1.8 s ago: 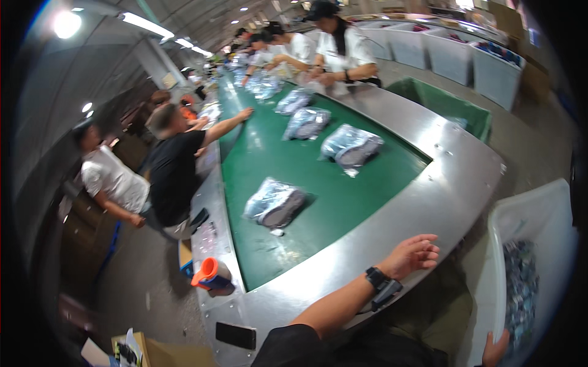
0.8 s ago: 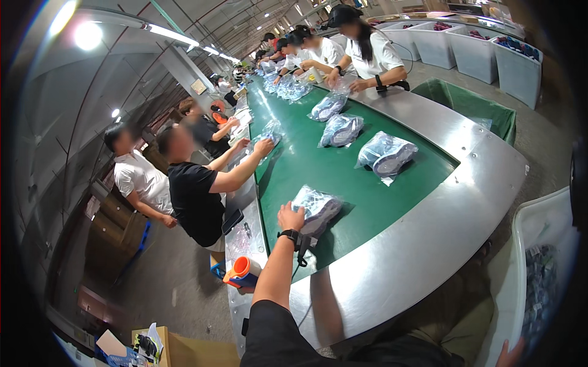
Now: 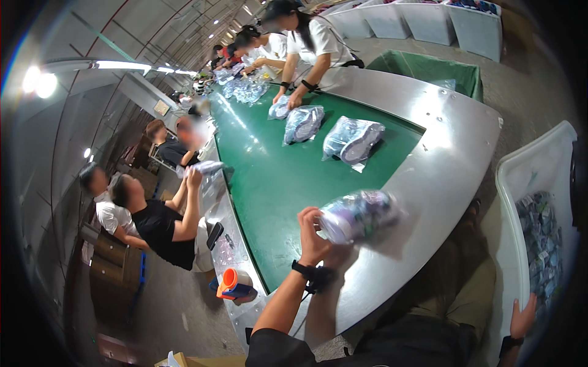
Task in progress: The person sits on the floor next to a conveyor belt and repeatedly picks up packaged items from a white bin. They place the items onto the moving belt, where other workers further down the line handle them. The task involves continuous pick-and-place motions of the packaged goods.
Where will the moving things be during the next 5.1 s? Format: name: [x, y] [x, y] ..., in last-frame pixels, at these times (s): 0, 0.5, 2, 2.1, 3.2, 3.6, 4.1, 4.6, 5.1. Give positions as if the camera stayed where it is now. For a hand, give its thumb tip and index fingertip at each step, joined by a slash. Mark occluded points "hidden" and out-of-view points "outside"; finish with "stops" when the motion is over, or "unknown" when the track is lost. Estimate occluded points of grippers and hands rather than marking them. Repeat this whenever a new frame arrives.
bagged pair of blue sandals: [358, 217] [381, 219] hidden hidden hidden hidden hidden hidden hidden
bagged pair of blue sandals: [353, 140] [353, 140] [353, 140] [353, 140] [361, 155] [363, 152] [379, 196] [396, 191] [454, 261]
left hand: [337, 230]/[320, 215] [365, 230]/[346, 206] [449, 259]/[453, 252] [446, 258]/[451, 251] [349, 152]/[340, 147] [363, 173]/[351, 158] [356, 199]/[348, 185] [386, 201]/[369, 175] [451, 279]/[442, 232]

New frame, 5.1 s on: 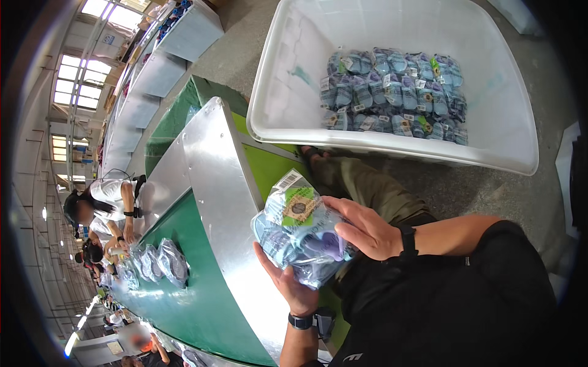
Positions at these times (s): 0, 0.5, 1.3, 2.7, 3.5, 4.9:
bagged pair of blue sandals: [301, 231] [355, 254] [465, 81] hidden hidden [461, 86]
bagged pair of blue sandals: [172, 261] [172, 261] [172, 261] [179, 257] [219, 254] [398, 233]
left hand: [289, 269]/[258, 241] [316, 284]/[290, 235] [283, 248]/[283, 228] [194, 266]/[184, 270] [228, 280]/[211, 280] [341, 252]/[336, 215]
right hand: [337, 229]/[324, 199] [362, 200]/[346, 210] [487, 98]/[486, 105] [437, 138]/[437, 130] [436, 137]/[437, 128] [387, 196]/[379, 184]

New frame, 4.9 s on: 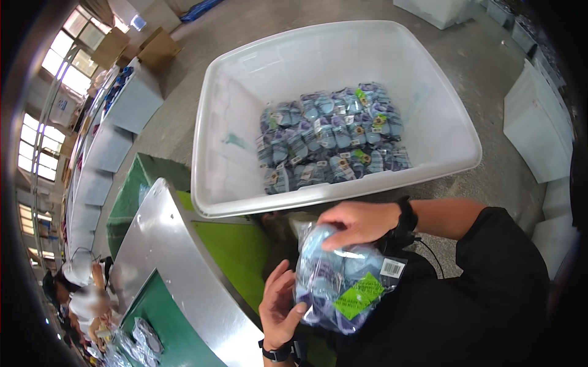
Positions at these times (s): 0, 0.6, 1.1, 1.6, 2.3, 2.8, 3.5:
bagged pair of blue sandals: [345, 278] [397, 132] hidden hidden hidden hidden hidden
bagged pair of blue sandals: outside outside outside outside outside [214, 356] [223, 336]
left hand: [303, 304]/[288, 273] [241, 308]/[238, 299] [251, 308]/[248, 298] outside outside outside [226, 356]/[216, 346]
right hand: [329, 245]/[321, 235] [435, 135]/[439, 127] [391, 174]/[383, 160] [358, 175]/[350, 158] [356, 180]/[349, 164] [355, 183]/[345, 166] [345, 193]/[337, 174]

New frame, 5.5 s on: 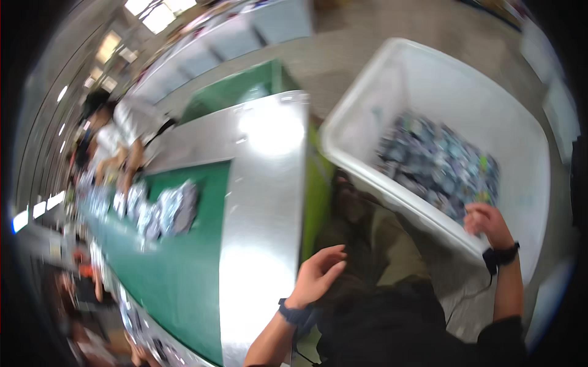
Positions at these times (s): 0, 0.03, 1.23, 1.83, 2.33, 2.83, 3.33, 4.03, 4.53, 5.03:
bagged pair of blue sandals: [177, 207] [177, 207] [180, 211] [249, 230] [288, 247] [335, 292] [375, 272] [445, 177] hidden hidden
left hand: [341, 264]/[340, 247] [342, 263]/[341, 245] [209, 240]/[217, 228] [234, 239]/[257, 214] [258, 259]/[281, 230] [300, 288]/[324, 267] [287, 258]/[306, 234] [252, 239]/[273, 223] [278, 236]/[300, 223] [251, 221]/[260, 205]
right hand: [475, 213]/[468, 209] [472, 212]/[464, 208] [191, 205]/[199, 193] [286, 233]/[246, 230] [353, 284]/[325, 254] [332, 282]/[332, 253] [388, 244]/[385, 216] [460, 186]/[461, 185] [437, 156]/[435, 157] [165, 191]/[178, 187]

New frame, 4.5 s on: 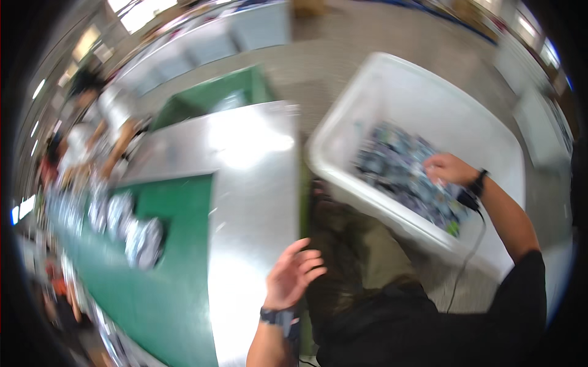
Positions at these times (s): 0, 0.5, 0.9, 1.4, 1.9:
bagged pair of blue sandals: [144, 241] [144, 241] [149, 242] [197, 237] [265, 250]
left hand: [284, 257]/[304, 241] [254, 243]/[263, 226] [226, 238]/[231, 224] [202, 256]/[213, 229] [242, 258]/[264, 232]
right hand: [429, 171]/[426, 172] [152, 211]/[165, 206] [155, 229]/[173, 222] [226, 214]/[194, 201] [320, 268]/[295, 245]

